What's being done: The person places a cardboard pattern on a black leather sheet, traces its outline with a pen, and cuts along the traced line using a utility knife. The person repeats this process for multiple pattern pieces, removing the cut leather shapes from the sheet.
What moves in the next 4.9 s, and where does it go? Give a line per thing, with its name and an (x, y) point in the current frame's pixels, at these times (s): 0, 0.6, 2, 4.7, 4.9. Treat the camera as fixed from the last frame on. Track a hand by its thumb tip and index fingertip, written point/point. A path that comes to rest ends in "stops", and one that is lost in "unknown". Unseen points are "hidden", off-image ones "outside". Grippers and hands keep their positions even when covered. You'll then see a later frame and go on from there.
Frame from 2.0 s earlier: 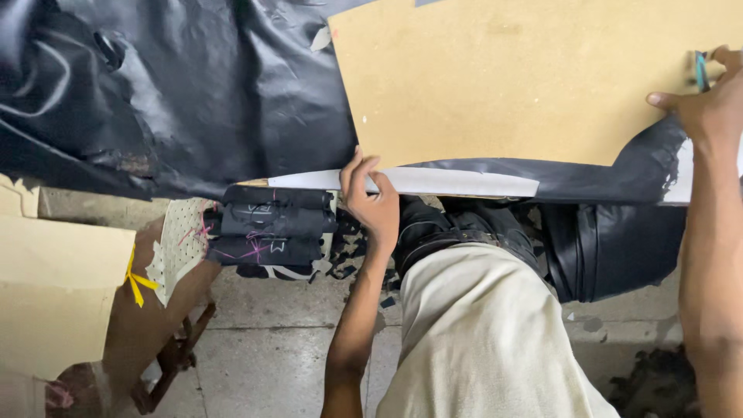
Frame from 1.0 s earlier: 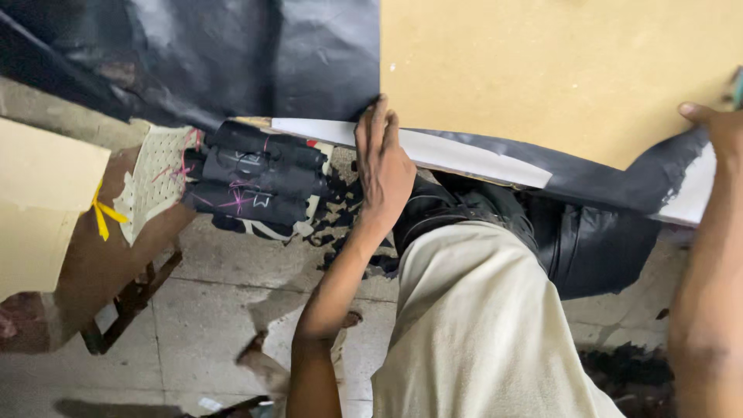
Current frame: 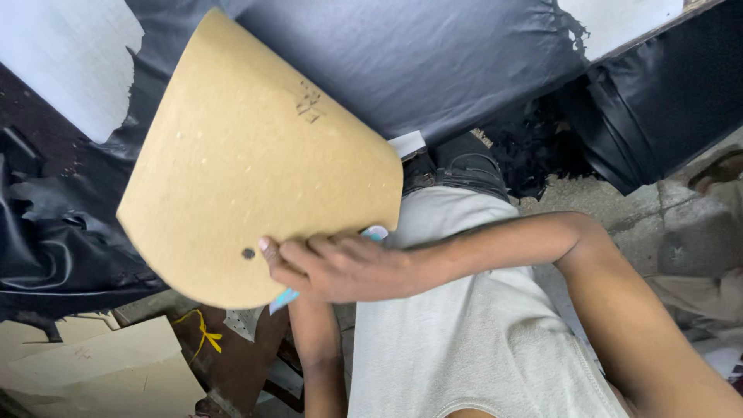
tan cardboard sleeve pattern: (267, 157) (249, 165) (278, 85) (319, 47) (319, 47)
teal utility knife: (290, 295) (274, 283) (389, 109) hidden outside
left hand: (318, 204)/(259, 197) (308, 238)/(300, 222) (284, 158)/(201, 139) outside outside
right hand: (286, 256)/(257, 237) (275, 258)/(248, 237) (395, 93)/(381, 45) unknown

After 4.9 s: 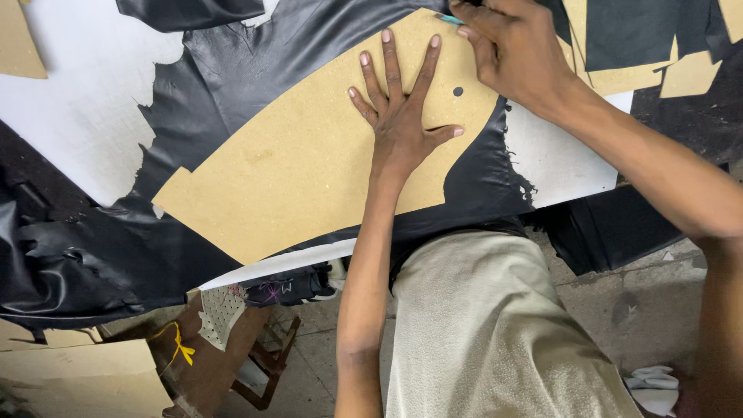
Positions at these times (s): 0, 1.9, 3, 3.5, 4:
teal utility knife: (453, 20) (445, 235) (246, 286) (327, 265) (478, 252)
left hand: (467, 136)/(434, 47) (337, 162)/(326, 137) (223, 242)/(185, 225) (225, 263)/(161, 228) (210, 267)/(150, 237)
right hand: (471, 30)/(457, 10) (447, 247)/(450, 231) (237, 304)/(211, 296) (303, 275)/(273, 266) (437, 249)/(407, 234)

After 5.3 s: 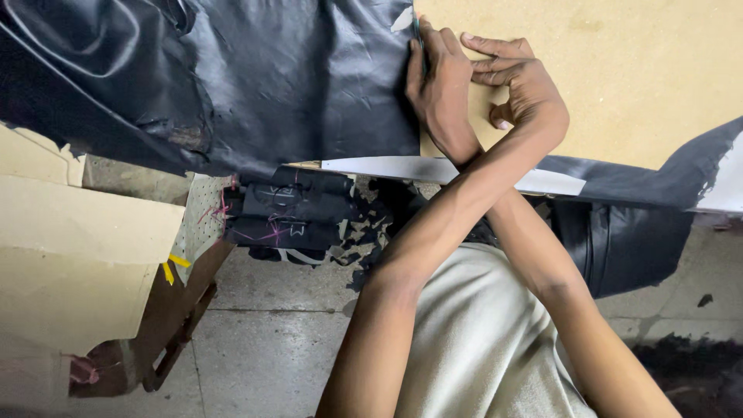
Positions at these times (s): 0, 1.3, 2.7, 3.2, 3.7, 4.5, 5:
tan cardboard sleeve pattern: (615, 70) (615, 70) (615, 70) (700, 97) (668, 75) (606, 57) (606, 57)
teal utility knife: (418, 31) (583, 42) outside outside outside outside outside
left hand: (478, 66)/(484, 39) (518, 117)/(517, 29) (502, 142)/(521, 28) (474, 103)/(469, 73) (465, 100)/(452, 60) (466, 96)/(444, 52) (462, 86)/(445, 45)
right hand: (418, 45)/(421, 17) (589, 57)/(588, 36) outside outside outside (631, 9)/outside (467, 14)/outside

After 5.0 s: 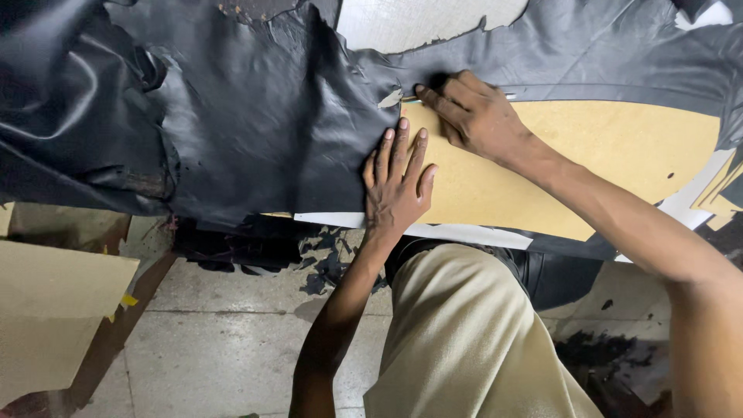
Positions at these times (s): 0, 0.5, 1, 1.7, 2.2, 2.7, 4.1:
tan cardboard sleeve pattern: (557, 157) (557, 157) (557, 157) (479, 331) outside (284, 276) (284, 276)
teal utility knife: (459, 98) (507, 90) (530, 107) (563, 183) (578, 210) (597, 228) (604, 227)
left hand: (433, 166)/(422, 130) (433, 160)/(422, 126) (416, 169)/(406, 141) (275, 327)/(270, 299) (44, 322)/(33, 293) (426, 169)/(411, 151) (576, 178)/(599, 164)
right hand: (445, 113)/(422, 87) (486, 115)/(469, 79) (547, 123)/(545, 104) (561, 189)/(552, 180) (575, 215)/(570, 215) (579, 220)/(585, 225) (593, 213)/(593, 217)

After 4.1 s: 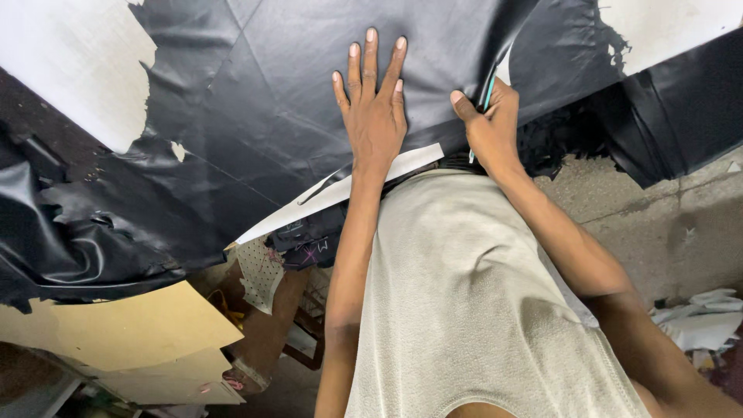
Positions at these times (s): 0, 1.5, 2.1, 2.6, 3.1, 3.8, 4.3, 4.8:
teal utility knife: (489, 93) (507, 82) (464, 79) (492, 107) (514, 130) (574, 88) (668, 5) outside
black leather sleeve piece: (360, 75) (333, 100) (328, 104) (348, 98) (347, 115) (396, 109) (415, 96) (415, 96)
left hand: (396, 83)/(403, 45) (409, 154)/(422, 131) (270, 167)/(243, 169) (271, 160)/(251, 168) (226, 192)/(220, 193) (246, 204)/(213, 193) (353, 176)/(331, 148) (388, 180)/(347, 166)
right hand: (454, 95)/(457, 99) (463, 87)/(498, 69) (424, 108)/(484, 58) unknown

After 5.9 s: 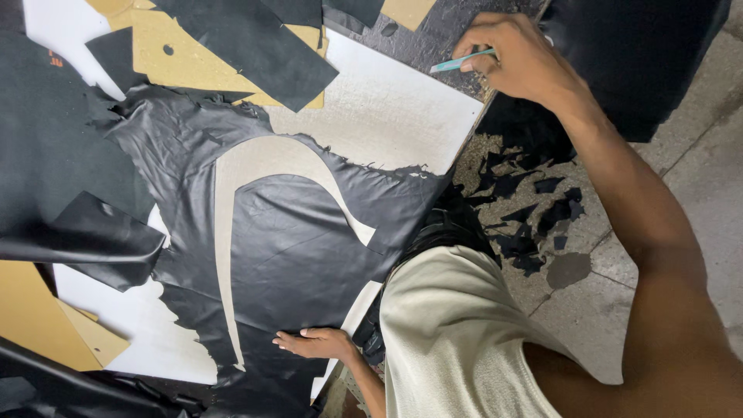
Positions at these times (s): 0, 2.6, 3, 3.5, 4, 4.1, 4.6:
teal utility knife: (462, 62) (416, 108) (352, 274) (318, 275) stops
thin metal pen refill: hidden hidden (336, 266) (307, 272) stops
left hand: (299, 330)/(279, 331) (321, 243)/(286, 236) (313, 274)/(285, 264) (290, 299)/(264, 293) stops
right hand: (466, 63)/(457, 55) (415, 120)/(402, 119) (329, 269)/(332, 266) (301, 277)/(303, 274) stops

